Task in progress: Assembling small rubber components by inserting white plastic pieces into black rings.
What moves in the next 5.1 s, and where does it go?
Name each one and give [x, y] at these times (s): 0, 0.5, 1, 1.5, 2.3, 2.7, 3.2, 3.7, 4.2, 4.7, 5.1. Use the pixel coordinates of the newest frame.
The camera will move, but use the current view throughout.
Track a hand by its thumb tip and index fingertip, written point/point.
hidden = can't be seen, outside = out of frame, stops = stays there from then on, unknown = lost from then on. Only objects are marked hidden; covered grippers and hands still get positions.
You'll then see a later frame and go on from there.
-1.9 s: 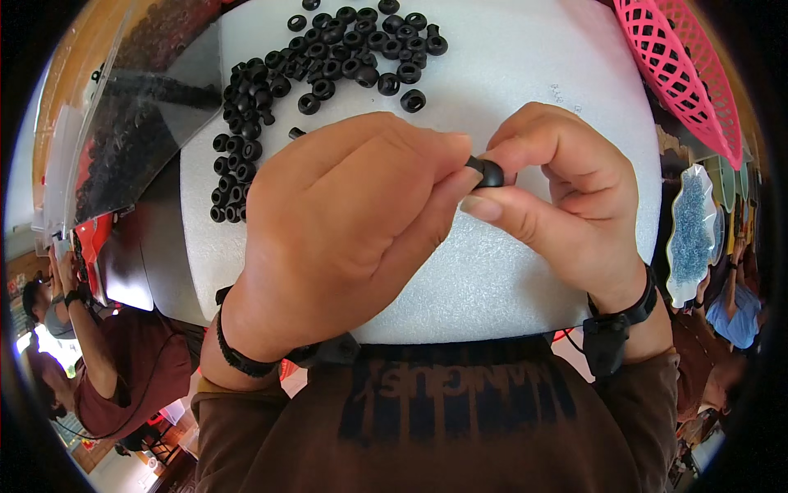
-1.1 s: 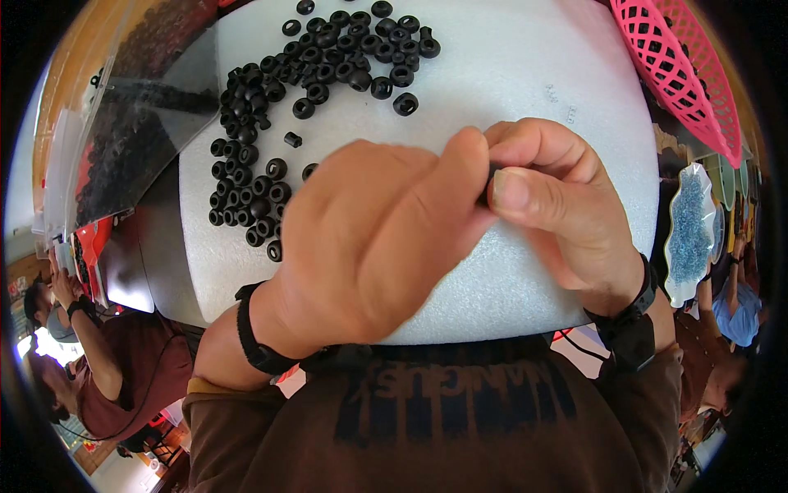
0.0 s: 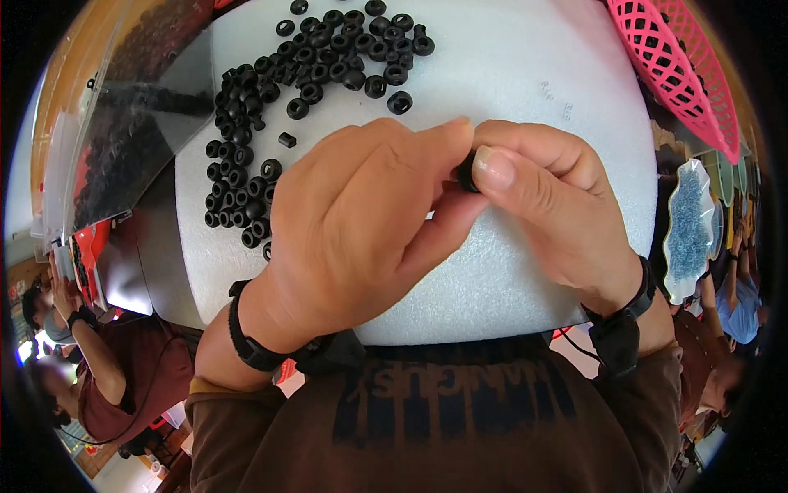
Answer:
black ring: [468, 175] [463, 173] [471, 171] [461, 176] [465, 182] [456, 189] [472, 213] [477, 235] [471, 200] [467, 196] [471, 202]
small black plunger insert: [463, 158] [460, 155] [474, 145] [465, 148] [451, 152] [447, 163] [450, 166] [453, 170] [455, 174] [454, 172] hidden
left hand: [436, 183]/[473, 124] [421, 171]/[451, 128] [444, 194]/[479, 118] [429, 175]/[461, 120] [457, 197]/[460, 128] [446, 196]/[438, 136] [431, 200]/[440, 144] [428, 196]/[443, 143] [458, 203]/[465, 151] [471, 212]/[467, 153] [474, 165]/[455, 177]
right hand: [493, 167]/[441, 163] [478, 185]/[444, 167] [503, 178]/[452, 159] [515, 166]/[456, 162] [503, 156]/[442, 173] [501, 180]/[432, 188] [507, 233]/[448, 198] [514, 211]/[451, 214] [529, 167]/[460, 196] [512, 173]/[454, 196] [511, 145]/[447, 198]

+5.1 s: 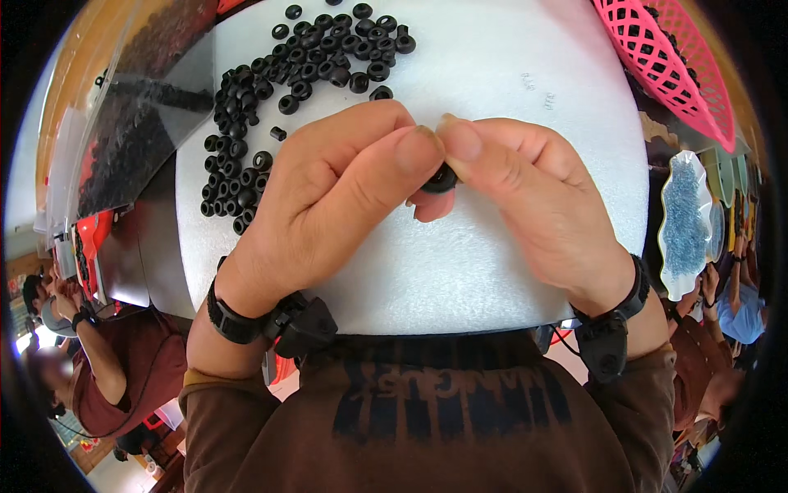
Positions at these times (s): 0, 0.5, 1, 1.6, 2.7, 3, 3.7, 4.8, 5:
black ring: [438, 177] [383, 200] hidden hidden hidden hidden hidden hidden hidden
black ring: [362, 151] [362, 151] [362, 151] [362, 151] [360, 152] [360, 153] [388, 145] [396, 160] [396, 160]
small black plunger insert: hidden hidden hidden hidden [405, 143] [429, 135] hidden hidden hidden
left hand: [432, 135]/[429, 160] [358, 150]/[357, 192] [355, 109]/[342, 155] [216, 164]/[217, 162] [384, 158]/[380, 147] [363, 164]/[363, 138] [371, 167]/[368, 116] [382, 194]/[367, 139] [390, 188]/[370, 141]
right hand: [471, 118]/[417, 175] [414, 177]/[382, 218] unknown

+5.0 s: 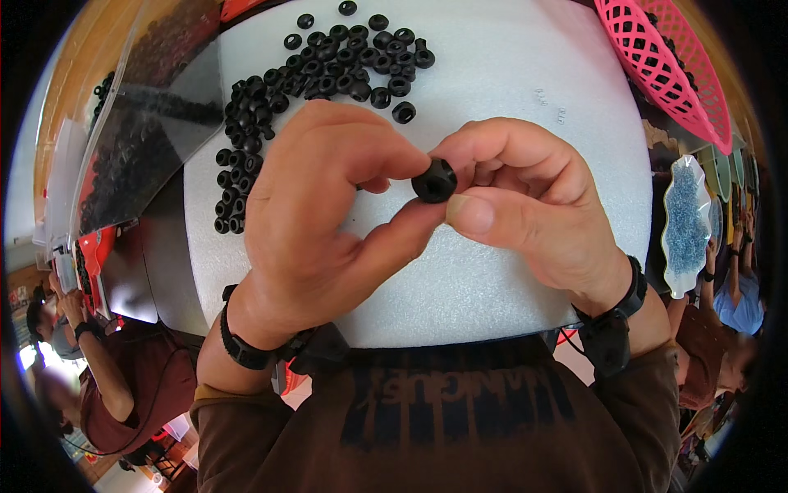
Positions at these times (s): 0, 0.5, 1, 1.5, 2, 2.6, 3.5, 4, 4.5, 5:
black ring: [433, 180] [481, 200] [481, 244] [421, 381] [406, 367] [442, 407] [475, 230] [473, 170] [461, 183] [470, 181]
small silver spring: [539, 96] [539, 96] [539, 96] [539, 96] [539, 96] hidden hidden [431, 132] [456, 164] [486, 122]
left hand: [425, 207]/[413, 163] [441, 210]/[465, 167] [451, 263]/[465, 207] [424, 158]/[447, 136] [440, 170]/[453, 150] [527, 95]/[539, 87] [523, 126]/[520, 110] [410, 128]/[411, 104] [437, 172]/[454, 145] [438, 201]/[465, 148]
right hand: [472, 207]/[435, 164] [486, 201]/[462, 170] [484, 251]/[456, 212] [441, 388]/[426, 367] [443, 384]/[422, 350] [525, 424]/[471, 392] [490, 282]/[465, 216] [475, 212]/[470, 163] [461, 220]/[460, 177] [475, 201]/[459, 160]

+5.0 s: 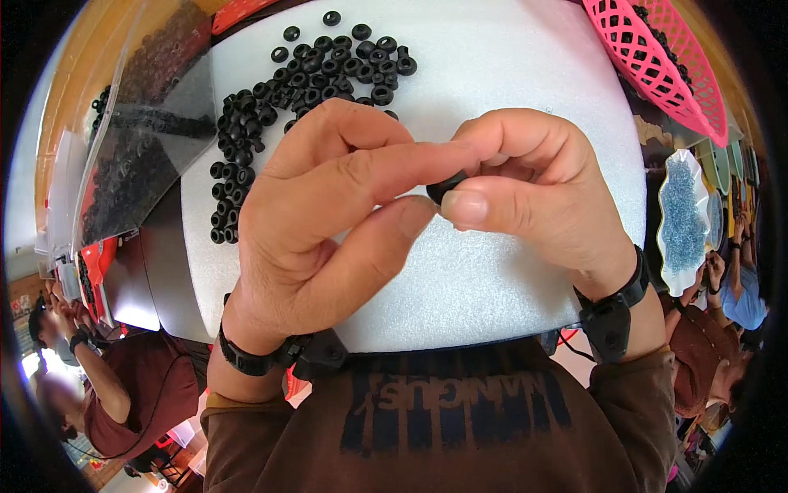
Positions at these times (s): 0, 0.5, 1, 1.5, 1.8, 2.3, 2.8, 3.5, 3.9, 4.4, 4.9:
black ring: [446, 189] [454, 185] [516, 65] [493, 90] [483, 128] [461, 177] [454, 187] [455, 185] [461, 182] [464, 166] [446, 174]
small black plunger insert: hidden hidden [432, 162] [441, 167] [431, 165] [420, 162] [424, 171] [419, 171] [393, 147] [384, 138] [409, 156]
small silver spring: [457, 129] [485, 88] [508, 53] [485, 78] [473, 116] [446, 169] [442, 180] [438, 176] [447, 175] [453, 160] [434, 169]
left hand: [413, 210]/[439, 157] [432, 218]/[448, 140] [401, 161]/[419, 134] [423, 177]/[435, 160] [411, 184]/[424, 149] [382, 171]/[411, 131] [394, 173]/[417, 143] [388, 190]/[411, 151] [376, 166]/[394, 121] [380, 152]/[383, 102] [397, 162]/[399, 120]
right hand: [450, 209]/[434, 168] [489, 190]/[434, 163] [543, 70]/[480, 79] [523, 86]/[466, 104] [509, 123]/[460, 130] [474, 197]/[455, 182] [463, 221]/[451, 192] [460, 222]/[449, 195] [468, 210]/[448, 192] [496, 168]/[439, 173] [469, 184]/[435, 179]

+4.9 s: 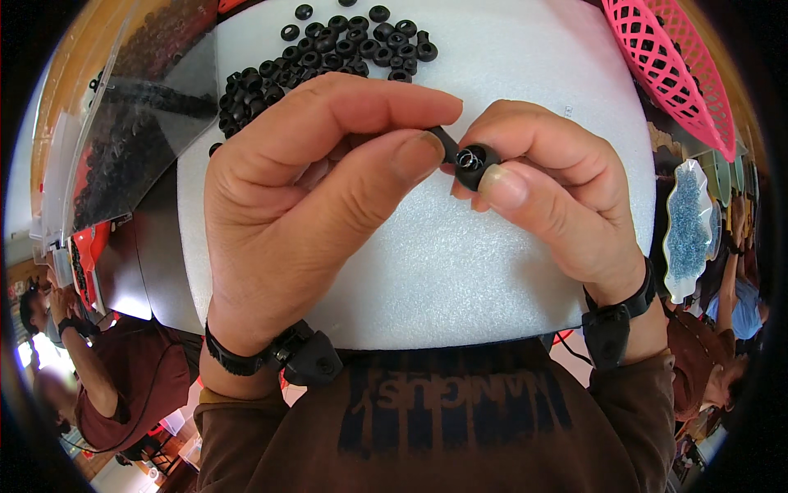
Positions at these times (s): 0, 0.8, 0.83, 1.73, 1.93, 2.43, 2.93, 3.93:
black ring: [477, 166] [463, 170] [462, 170] [469, 161] [470, 157] [460, 171] [460, 172] [467, 168]
small black plunger insert: [445, 144] [449, 159] [448, 160] [455, 146] [452, 139] [443, 155] [449, 154] hidden
left hand: [431, 150]/[430, 105] [420, 169]/[434, 131] [419, 171]/[434, 131] [414, 158]/[445, 123] [421, 153]/[438, 114] [408, 168]/[430, 144] [428, 195]/[440, 144] [434, 187]/[452, 124]
right hand: [504, 180]/[461, 171] [474, 200]/[464, 176] [474, 201]/[464, 175] [472, 185]/[458, 167] [469, 181]/[461, 155] [462, 192]/[456, 175] [491, 177]/[444, 170] [517, 157]/[446, 163]

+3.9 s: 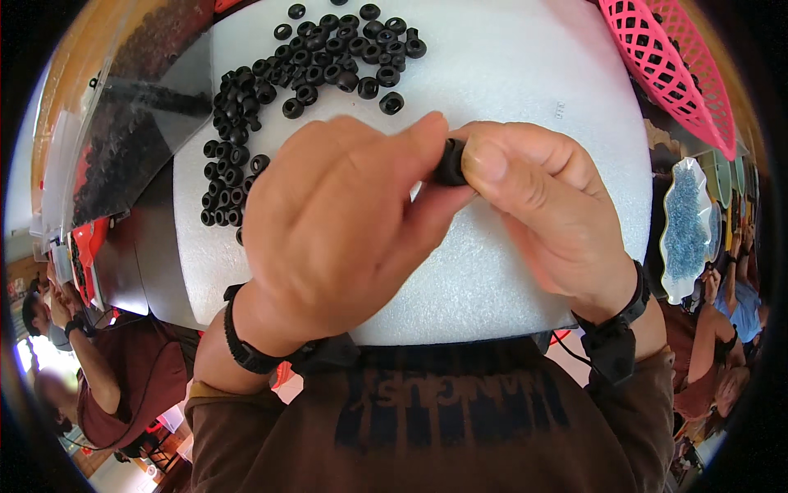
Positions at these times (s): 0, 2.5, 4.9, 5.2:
right hand: [498, 150]/[429, 158] [703, 381]/[703, 355] unknown

